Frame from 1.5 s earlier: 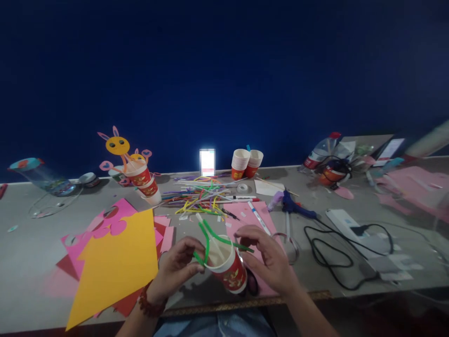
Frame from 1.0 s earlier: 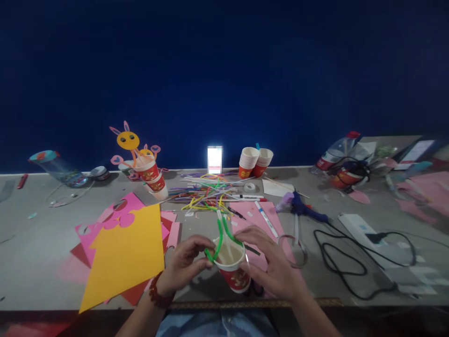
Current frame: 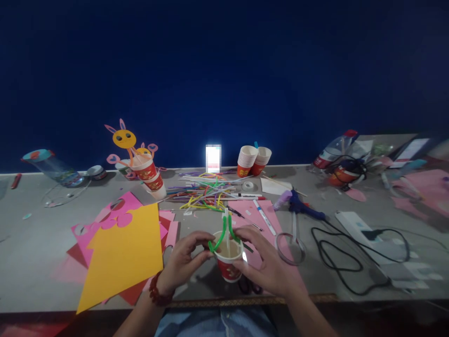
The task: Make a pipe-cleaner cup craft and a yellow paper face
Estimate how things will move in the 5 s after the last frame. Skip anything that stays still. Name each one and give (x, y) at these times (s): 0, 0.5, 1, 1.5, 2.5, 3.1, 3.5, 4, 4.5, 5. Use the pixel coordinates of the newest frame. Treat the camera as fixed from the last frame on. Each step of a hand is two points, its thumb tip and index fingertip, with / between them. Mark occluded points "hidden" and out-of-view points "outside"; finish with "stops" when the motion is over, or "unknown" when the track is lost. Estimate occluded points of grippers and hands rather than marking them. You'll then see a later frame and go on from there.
left hand: (212, 252)/(213, 240) (212, 253)/(213, 248) (213, 256)/(213, 255) (213, 259)/(213, 259) (212, 260)/(212, 259) (211, 257)/(212, 255) (208, 253)/(209, 253) (208, 250)/(210, 247) stops

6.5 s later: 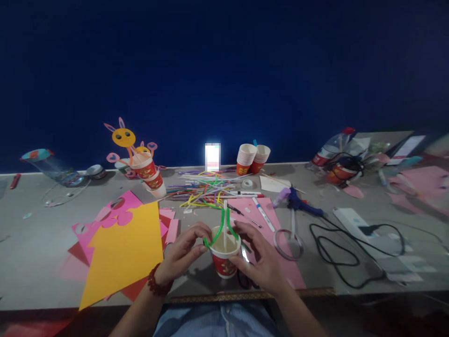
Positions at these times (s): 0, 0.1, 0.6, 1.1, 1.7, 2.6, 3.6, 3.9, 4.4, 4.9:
red paper cup with green pipe cleaners and white straw: (225, 254) (225, 254) (224, 254) (218, 247) (220, 250) (221, 249) (220, 242) (220, 241) stops
left hand: (205, 246)/(209, 244) (204, 248)/(208, 244) (200, 242)/(207, 240) (219, 263)/(206, 223) (204, 248)/(196, 225) (218, 253)/(219, 254) (221, 252)/(226, 258) (219, 250)/(228, 257) (221, 250)/(227, 256) (219, 253)/(229, 261)
right hand: (231, 254)/(235, 224) (231, 254)/(236, 224) (231, 253)/(235, 224) (225, 249)/(231, 220) (229, 240)/(236, 249) (233, 250)/(228, 240) (236, 262)/(231, 258) (236, 259)/(232, 256) (237, 260)/(232, 257) (232, 255)/(226, 246)

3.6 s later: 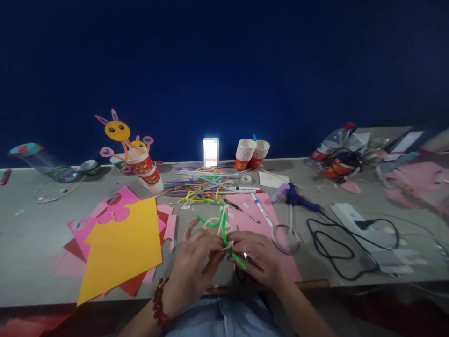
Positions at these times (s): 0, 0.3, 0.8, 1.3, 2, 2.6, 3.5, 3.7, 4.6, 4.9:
red paper cup with green pipe cleaners and white straw: (218, 239) (218, 237) (218, 237) (219, 235) (223, 235) (228, 237) (230, 236) (229, 236) (231, 239) (231, 240)
left hand: (220, 248)/(224, 254) (218, 247)/(227, 253) (219, 246)/(225, 252) (217, 249)/(227, 258) (220, 252)/(233, 253) (226, 253)/(238, 258) (223, 247)/(232, 251) (222, 245)/(231, 252) (224, 249)/(232, 257) (223, 251)/(225, 244)
right hand: (235, 258)/(230, 255) (235, 255)/(230, 252) (235, 256)/(231, 254) (231, 251)/(225, 242) (231, 252)/(232, 247) (236, 262)/(238, 249) (243, 251)/(243, 233) (287, 215)/(285, 206) (239, 255)/(233, 252) (236, 257)/(234, 256)

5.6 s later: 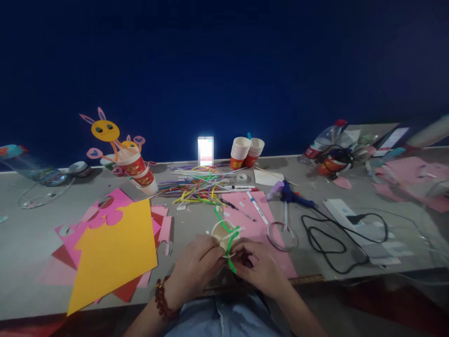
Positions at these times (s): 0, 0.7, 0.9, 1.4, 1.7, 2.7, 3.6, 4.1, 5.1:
blue hot glue gun: (292, 197) (292, 197) (291, 195) (292, 192) (330, 182) (280, 270) (280, 271) (282, 272) (295, 190)
right hand: (228, 262)/(229, 259) (303, 207)/(303, 201) (301, 203)/(295, 192) (297, 197)/(294, 192) (321, 183)/(313, 185) (276, 275)/(283, 281) (277, 275)/(289, 280) (278, 277)/(291, 281) (298, 197)/(294, 188)

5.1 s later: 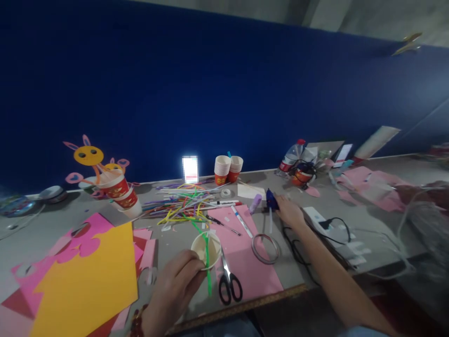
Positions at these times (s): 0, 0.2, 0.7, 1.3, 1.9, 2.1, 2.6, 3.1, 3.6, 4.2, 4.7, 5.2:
red paper cup with green pipe cleaners and white straw: (206, 252) (204, 250) (207, 250) (207, 257) (209, 257) (208, 256) (208, 254) (203, 261) (192, 281) (193, 279) (198, 274) (199, 278)
left hand: (203, 267)/(207, 270) (200, 266)/(204, 269) (204, 266)/(208, 267) (205, 274)/(207, 274) (196, 272)/(195, 261) (192, 271)/(189, 254) (195, 276)/(195, 263) (181, 261)/(187, 242) (208, 261)/(214, 253) (207, 251)/(203, 252) (192, 251)/(197, 244) (181, 257)/(196, 248)
right hand: (277, 208)/(273, 200) (277, 207)/(271, 201) (216, 282)/(212, 260) (215, 276)/(212, 272) (220, 275)/(217, 274) (221, 272)/(218, 274) (218, 272)/(215, 272) (214, 278)/(213, 277) (208, 294)/(208, 291) (209, 293)/(209, 290) (210, 287)/(212, 287) (218, 279)/(220, 277)

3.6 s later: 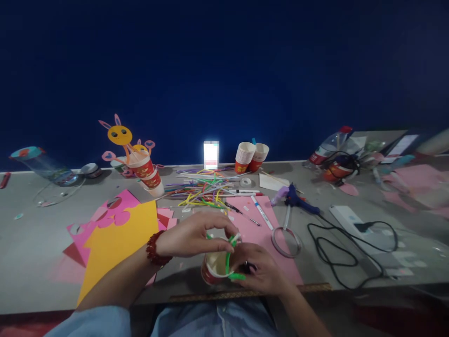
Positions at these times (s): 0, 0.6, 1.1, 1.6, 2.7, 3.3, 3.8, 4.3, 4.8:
red paper cup with green pipe cleaners and white straw: (217, 264) (219, 262) (221, 257) (221, 261) (223, 245) (213, 261) (215, 267) (220, 264) (223, 265)
left hand: (238, 249)/(243, 241) (235, 239)/(230, 239) (217, 236)/(223, 229) (204, 239)/(217, 233) (221, 247)/(216, 229) (200, 241)/(226, 250) (200, 244)/(227, 259) (209, 258)/(217, 243) (214, 270)/(219, 249)
right hand: (232, 277)/(231, 274) (233, 277)/(232, 273) (233, 271)/(235, 271) (242, 266)/(243, 263) (224, 248)/(228, 254) (243, 232)/(239, 240) (234, 243)/(237, 251) (235, 253)/(235, 250) (236, 256)/(239, 254)

